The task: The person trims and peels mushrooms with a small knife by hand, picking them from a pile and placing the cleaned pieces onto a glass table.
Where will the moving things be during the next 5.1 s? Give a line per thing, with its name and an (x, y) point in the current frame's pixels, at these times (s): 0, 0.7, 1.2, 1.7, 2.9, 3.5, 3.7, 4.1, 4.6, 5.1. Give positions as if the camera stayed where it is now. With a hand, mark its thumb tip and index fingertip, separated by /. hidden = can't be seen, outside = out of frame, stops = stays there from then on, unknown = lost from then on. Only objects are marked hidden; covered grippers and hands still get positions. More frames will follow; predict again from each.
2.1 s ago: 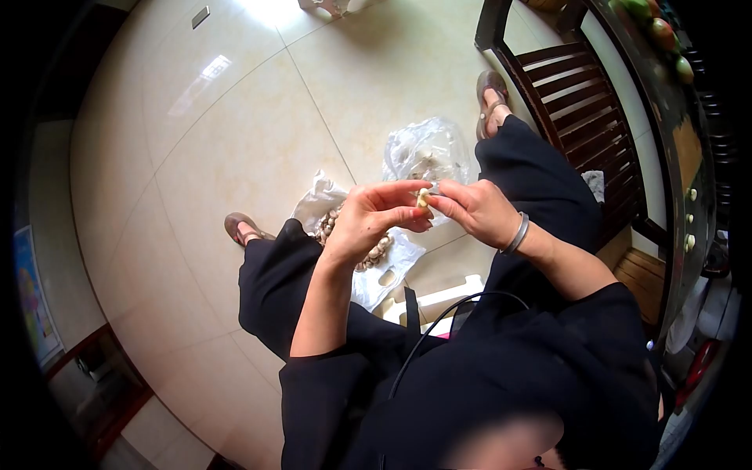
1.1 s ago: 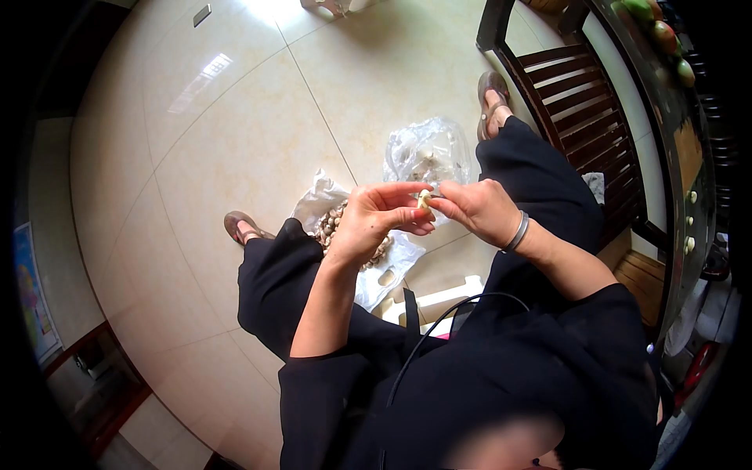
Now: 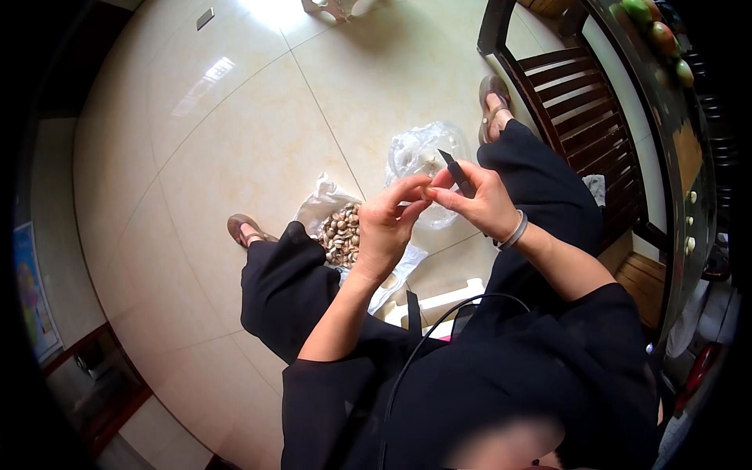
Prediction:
small black utility knife: (458, 175) (458, 176) (465, 169) (455, 170) (431, 169) (443, 167) (449, 159) (459, 154) (450, 162) (439, 176)
small pale garlic-like piece: (425, 192) (428, 192) (426, 189) (429, 191) (410, 192) (407, 188) (402, 184) (396, 180) (413, 185) (408, 183)
left hand: (422, 203)/(426, 179) (428, 203)/(427, 180) (425, 201)/(429, 181) (428, 204)/(434, 180) (409, 200)/(412, 184) (405, 195)/(408, 180) (396, 192)/(401, 176) (387, 185)/(400, 177) (411, 194)/(408, 182) (419, 201)/(416, 191)
right hand: (435, 195)/(439, 186) (440, 195)/(440, 188) (447, 183)/(450, 179) (440, 182)/(437, 184) (419, 190)/(415, 187) (425, 186)/(423, 180) (429, 178)/(427, 174) (436, 172)/(434, 164) (432, 179)/(429, 173) (424, 194)/(429, 183)

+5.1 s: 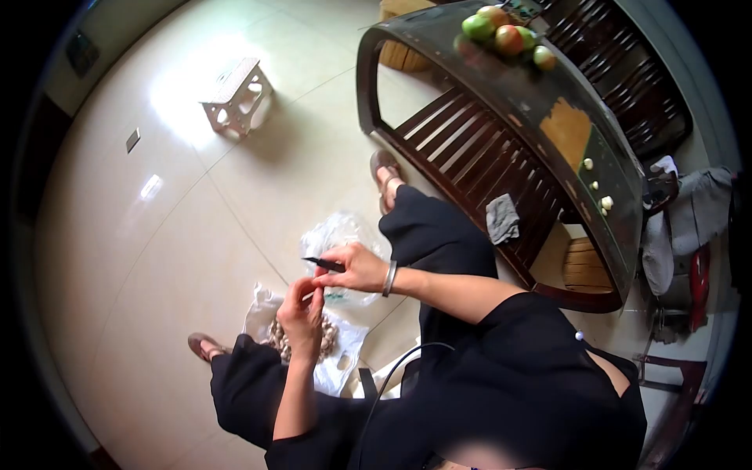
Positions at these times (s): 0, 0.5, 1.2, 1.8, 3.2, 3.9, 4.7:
small black utility knife: (328, 264) (317, 277) (322, 278) (348, 274) (324, 281) (326, 282) (331, 280)
small pale garlic-like piece: (305, 277) (301, 276) (307, 280) (320, 284) stops
left hand: (319, 288)/(314, 281) (301, 284)/(299, 275) (308, 285)/(306, 280) (322, 288)/(319, 284) (311, 289)/(307, 285) stops
right hand: (319, 283)/(323, 272) (330, 279)/(315, 265) (333, 281)/(323, 270) (349, 280)/(353, 276) (334, 287)/(327, 275) (333, 289)/(333, 278) (337, 286)/(342, 278)

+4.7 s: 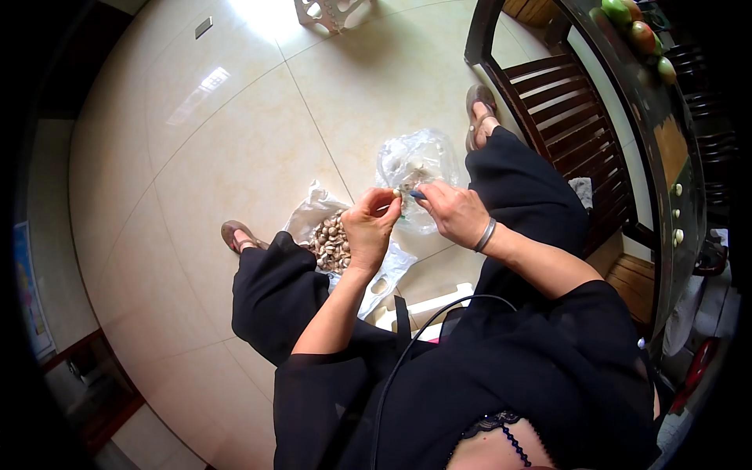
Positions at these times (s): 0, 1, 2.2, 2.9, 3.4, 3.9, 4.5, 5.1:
small black utility knife: (417, 195) (427, 185) (424, 183) (424, 181) (424, 184) (423, 178) (425, 189) (698, 205)
left hand: (398, 199)/(394, 194) (411, 206)/(408, 197) (405, 201)/(410, 192) (406, 202)/(407, 191) (382, 191)/(384, 181) (382, 194)/(385, 188) (400, 202)/(406, 197) (360, 213)/(363, 221)
right hand: (422, 203)/(429, 197) (414, 199)/(418, 192) (414, 187)/(422, 184) (415, 186)/(425, 179) (423, 191)/(423, 187) (412, 189)/(415, 174) (418, 197)/(417, 183) (690, 195)/(690, 196)

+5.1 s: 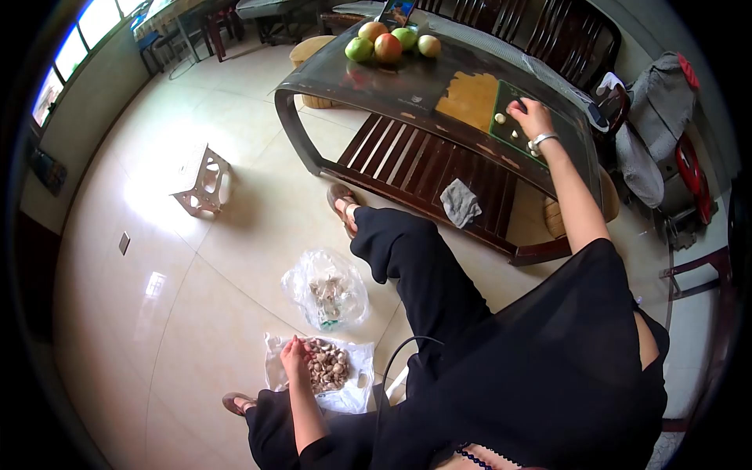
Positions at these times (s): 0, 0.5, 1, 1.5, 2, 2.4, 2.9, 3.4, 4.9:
small black utility knife: (522, 106) (513, 86) (313, 262) (303, 269) (307, 271) (300, 277) (294, 283) (298, 279) (295, 295)
left hand: (294, 337)/(301, 341) (299, 380)/(304, 383) (316, 380)/(317, 382) (319, 365)/(314, 361) (330, 351)/(327, 349) (308, 379)/(299, 380) (316, 388)/(310, 388) (309, 377)/(304, 382) (291, 324)/(287, 315)
right hand: (508, 109)/(511, 109) (499, 97)/(505, 86) (311, 276)/(315, 277) (304, 282)/(308, 283) (307, 285)/(312, 285) (303, 291)/(308, 291) (298, 296)/(303, 296) (302, 293)/(307, 293) (291, 312)/(288, 311)

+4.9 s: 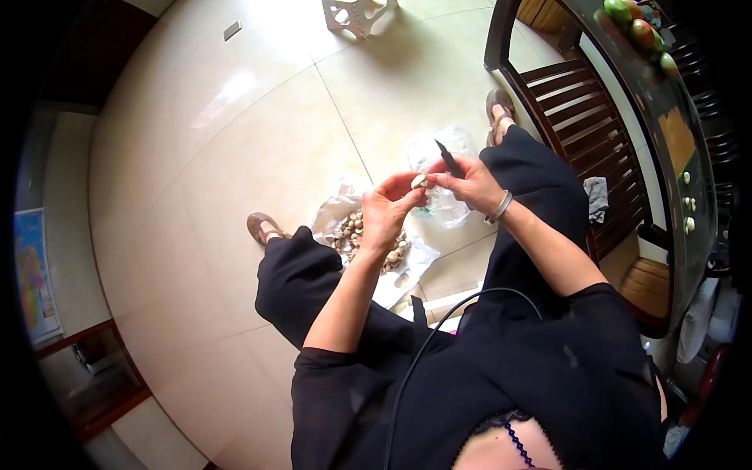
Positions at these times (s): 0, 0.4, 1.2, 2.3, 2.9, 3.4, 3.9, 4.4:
small black utility knife: (450, 162) (469, 152) (450, 164) (444, 167) (445, 164) (447, 162) (452, 157) (457, 153)
small pale garlic-like piece: (418, 181) (438, 169) (436, 161) (436, 163) (439, 161) (440, 156) (450, 157) (440, 163)
left hand: (422, 189)/(421, 176) (444, 181)/(440, 163) (430, 167)/(432, 158) (435, 166)/(432, 162) (435, 163)/(434, 159) (437, 162)/(436, 157) (446, 165)/(445, 159) (442, 171)/(440, 162)
right hand: (433, 177)/(428, 173) (451, 163)/(446, 158) (456, 174)/(448, 152) (459, 183)/(445, 159) (457, 180)/(446, 155) (459, 173)/(448, 152) (462, 168)/(455, 149) (464, 159)/(461, 159)

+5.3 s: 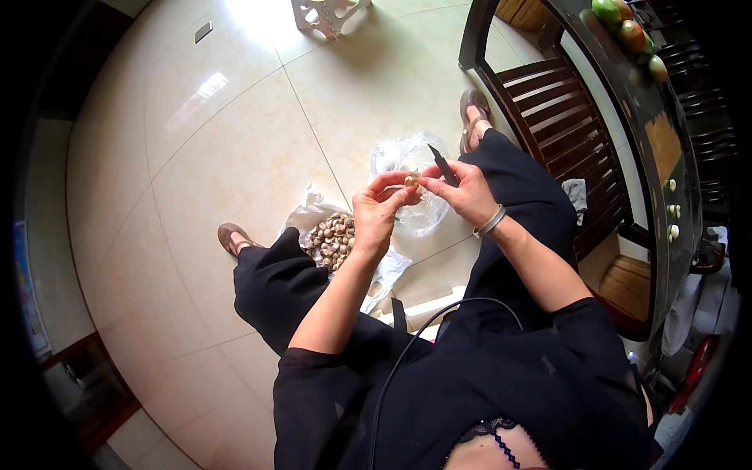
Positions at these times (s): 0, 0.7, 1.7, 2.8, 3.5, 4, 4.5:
small black utility knife: (444, 167) (436, 183) hidden (422, 179) (421, 178) (418, 181) hidden

